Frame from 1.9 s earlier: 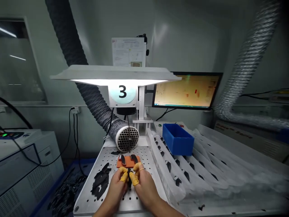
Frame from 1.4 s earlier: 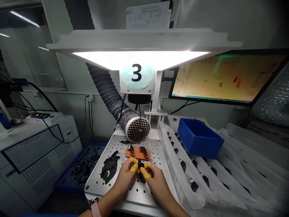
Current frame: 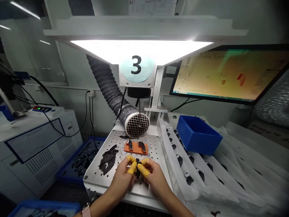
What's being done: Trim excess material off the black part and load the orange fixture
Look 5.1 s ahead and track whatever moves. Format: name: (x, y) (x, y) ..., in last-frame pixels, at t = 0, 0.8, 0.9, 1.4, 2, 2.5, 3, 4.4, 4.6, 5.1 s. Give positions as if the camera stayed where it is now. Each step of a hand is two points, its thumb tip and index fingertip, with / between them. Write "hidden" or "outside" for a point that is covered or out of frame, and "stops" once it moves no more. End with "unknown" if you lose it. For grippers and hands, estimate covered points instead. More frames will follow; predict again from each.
left hand: (137, 162)/(136, 165) (144, 170)/(139, 177) stops
right hand: (138, 164)/(140, 167) (146, 158)/(145, 168) (147, 158)/(145, 167) (142, 163)/(143, 168) stops

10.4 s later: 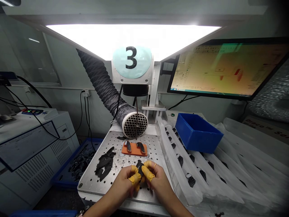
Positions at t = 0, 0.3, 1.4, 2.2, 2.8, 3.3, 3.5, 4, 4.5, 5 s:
flat black part with excess material: (140, 168) (140, 168) (140, 168) (140, 168) (140, 168) (140, 168) (140, 168) (141, 169) (144, 167) (146, 166)
left hand: (143, 173)/(139, 179) (143, 174)/(139, 180) (143, 173)/(139, 179) (143, 173)/(139, 179) (144, 173)/(139, 180) (143, 173)/(139, 179) (143, 173)/(139, 180) (140, 168)/(140, 179) (129, 144)/(127, 148) (133, 152)/(130, 156)
right hand: (141, 165)/(144, 173) (141, 165)/(144, 172) (141, 166)/(144, 173) (141, 165)/(144, 172) (140, 165)/(144, 172) (141, 165)/(144, 172) (141, 166)/(143, 173) (144, 165)/(145, 171) (146, 163)/(146, 167) (150, 161)/(149, 166)

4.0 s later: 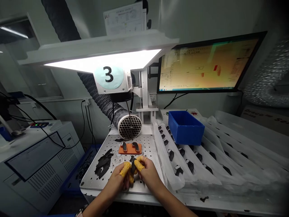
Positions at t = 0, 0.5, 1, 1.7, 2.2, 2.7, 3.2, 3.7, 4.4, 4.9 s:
flat black part with excess material: (133, 164) (135, 163) (137, 161) (131, 170) stops
curved black plastic part: (124, 146) (125, 147) (126, 147) (127, 158) (123, 144) stops
left hand: (131, 163)/(133, 173) (124, 145)/(123, 149) (128, 151)/(125, 155) (129, 161)/(127, 159) (124, 142)/(123, 137) (124, 146)/(121, 142) (122, 148)/(122, 149) (123, 148)/(121, 148) (121, 147)/(122, 150) (124, 148)/(123, 149)
right hand: (135, 161)/(136, 166) (137, 158)/(137, 162) (140, 156)/(140, 161) (135, 164)/(131, 164) (136, 165)/(132, 162) (136, 166)/(132, 163) (136, 166)/(132, 165) (136, 166)/(133, 166) (137, 166)/(133, 163) (133, 169)/(132, 163)

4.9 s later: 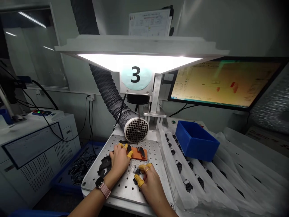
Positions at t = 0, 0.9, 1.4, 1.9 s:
left hand: (130, 151)/(127, 152) (107, 150)/(106, 151) (106, 150)/(112, 147) (110, 151)/(119, 155)
right hand: (139, 176)/(138, 169) (137, 176)/(136, 173) (138, 176)/(137, 173) (146, 180)/(141, 181)

